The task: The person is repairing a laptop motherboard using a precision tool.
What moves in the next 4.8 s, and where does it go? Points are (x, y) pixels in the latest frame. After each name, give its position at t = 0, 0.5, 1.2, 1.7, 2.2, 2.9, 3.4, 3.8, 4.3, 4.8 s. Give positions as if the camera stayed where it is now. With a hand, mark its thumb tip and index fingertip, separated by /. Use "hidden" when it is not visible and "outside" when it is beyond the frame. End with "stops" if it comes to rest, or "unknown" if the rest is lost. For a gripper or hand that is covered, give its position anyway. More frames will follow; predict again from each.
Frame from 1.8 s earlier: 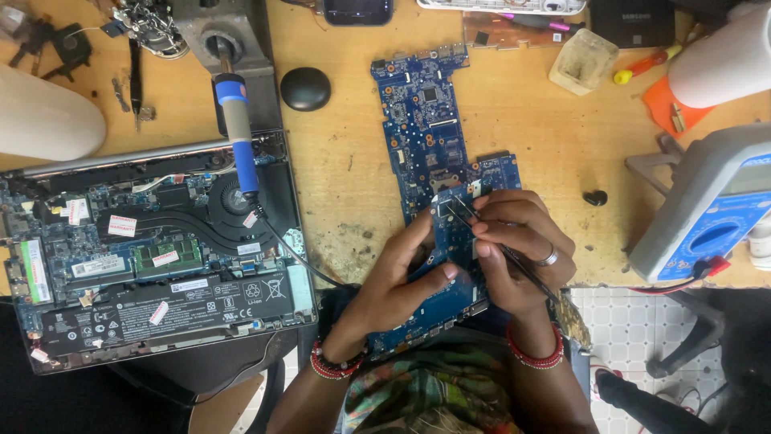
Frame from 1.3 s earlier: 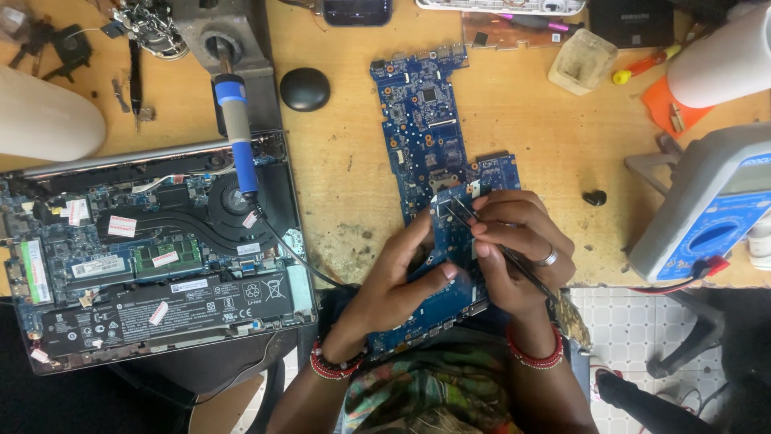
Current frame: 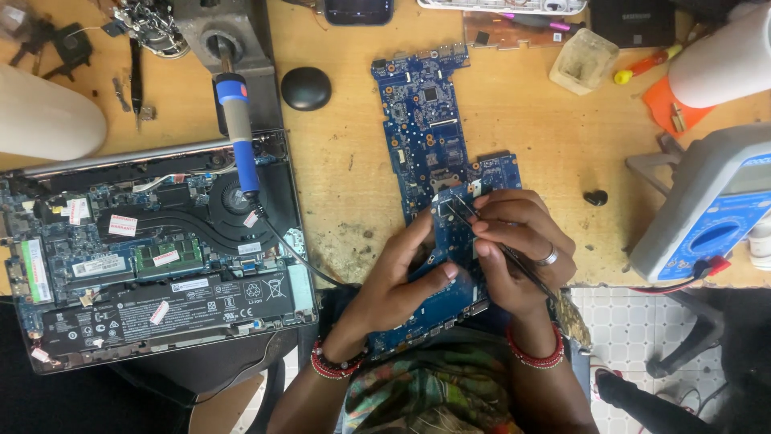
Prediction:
left hand: (452, 269)/(449, 189) (455, 265)/(452, 188) (454, 268)/(452, 188) (447, 267)/(444, 191) (447, 266)/(447, 190) (450, 267)/(449, 194) (457, 268)/(462, 201) (457, 268)/(463, 204) (456, 269)/(463, 205) (444, 267)/(441, 199)
right hand: (476, 238)/(473, 228) (476, 234)/(472, 224) (475, 235)/(473, 225) (473, 237)/(470, 226) (463, 241)/(467, 231) (465, 238)/(465, 232) (466, 238)/(465, 232) (463, 241)/(466, 234) (469, 239)/(468, 233) (469, 257)/(469, 237)

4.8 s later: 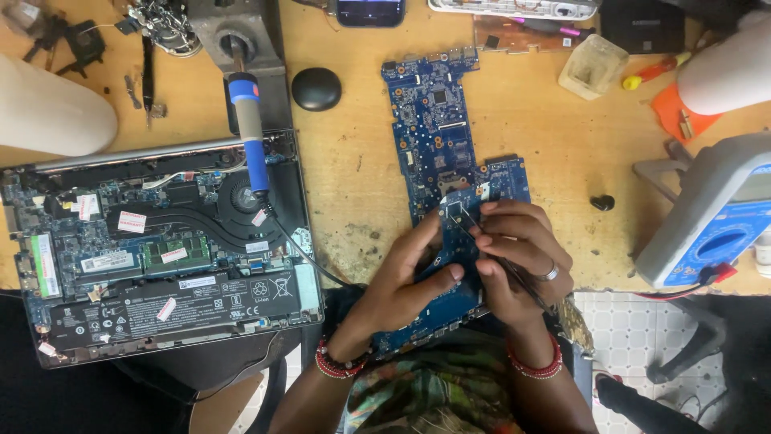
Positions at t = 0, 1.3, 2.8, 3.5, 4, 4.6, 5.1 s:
left hand: (448, 270)/(446, 202) (462, 269)/(458, 191) (467, 267)/(466, 184) (463, 270)/(461, 192) (465, 267)/(465, 188) (457, 268)/(458, 196) (467, 268)/(465, 187)

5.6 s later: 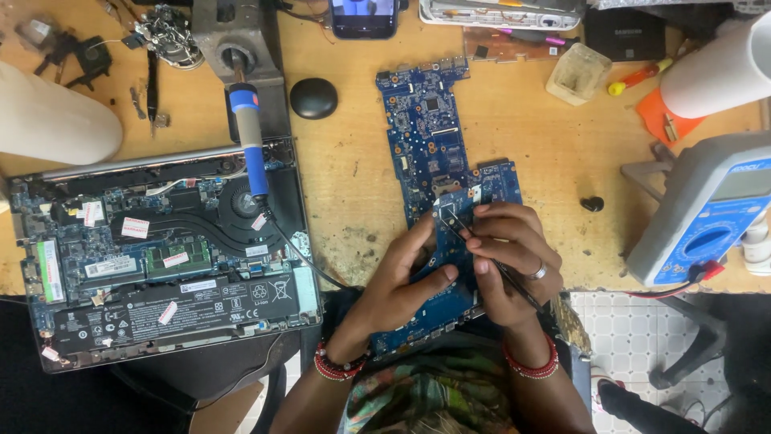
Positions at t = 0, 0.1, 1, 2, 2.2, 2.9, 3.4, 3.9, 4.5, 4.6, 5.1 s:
left hand: (455, 272)/(458, 223) (456, 269)/(454, 196) (460, 270)/(457, 195) (450, 273)/(446, 203) (454, 272)/(451, 199) (452, 273)/(450, 202) (455, 272)/(451, 198) (453, 273)/(449, 201) stops

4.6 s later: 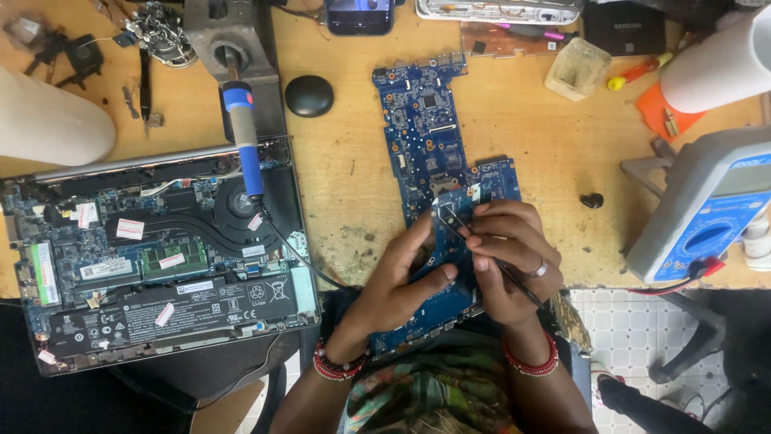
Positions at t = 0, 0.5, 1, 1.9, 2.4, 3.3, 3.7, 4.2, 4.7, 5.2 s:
left hand: (454, 270)/(449, 197) (448, 271)/(445, 201) (451, 271)/(448, 200) (445, 269)/(440, 202) (452, 270)/(446, 199) (442, 271)/(439, 203) (446, 271)/(443, 202) (450, 269)/(443, 195) (443, 272)/(435, 208) (453, 272)/(448, 197)

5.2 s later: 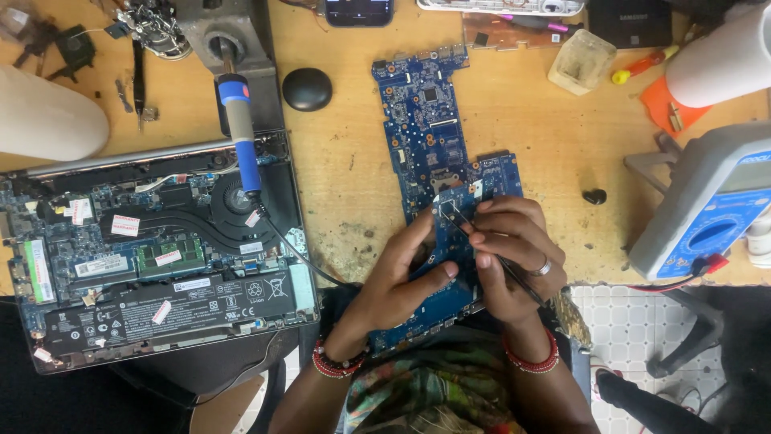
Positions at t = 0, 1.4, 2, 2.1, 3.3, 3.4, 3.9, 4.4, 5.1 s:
left hand: (456, 268)/(452, 190) (443, 267)/(440, 201) (455, 267)/(455, 236) (455, 269)/(461, 206) (448, 265)/(445, 197) (444, 267)/(440, 201) (446, 268)/(444, 201) (461, 261)/(454, 177) (454, 266)/(452, 195)

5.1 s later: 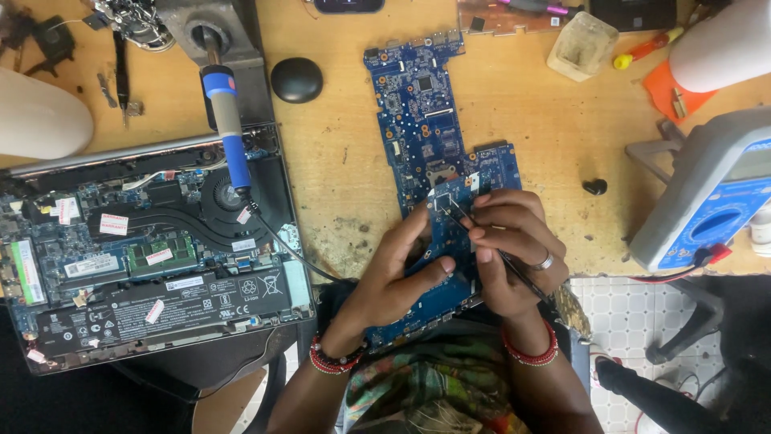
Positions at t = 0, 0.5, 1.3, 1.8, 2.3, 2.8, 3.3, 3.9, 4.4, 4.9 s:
left hand: (450, 262)/(448, 189) (458, 258)/(450, 176) (446, 261)/(439, 189) (444, 263)/(438, 194) (454, 264)/(456, 206) (448, 263)/(442, 190) (452, 262)/(448, 184) (448, 262)/(446, 185) (446, 261)/(445, 190) (453, 263)/(456, 210)

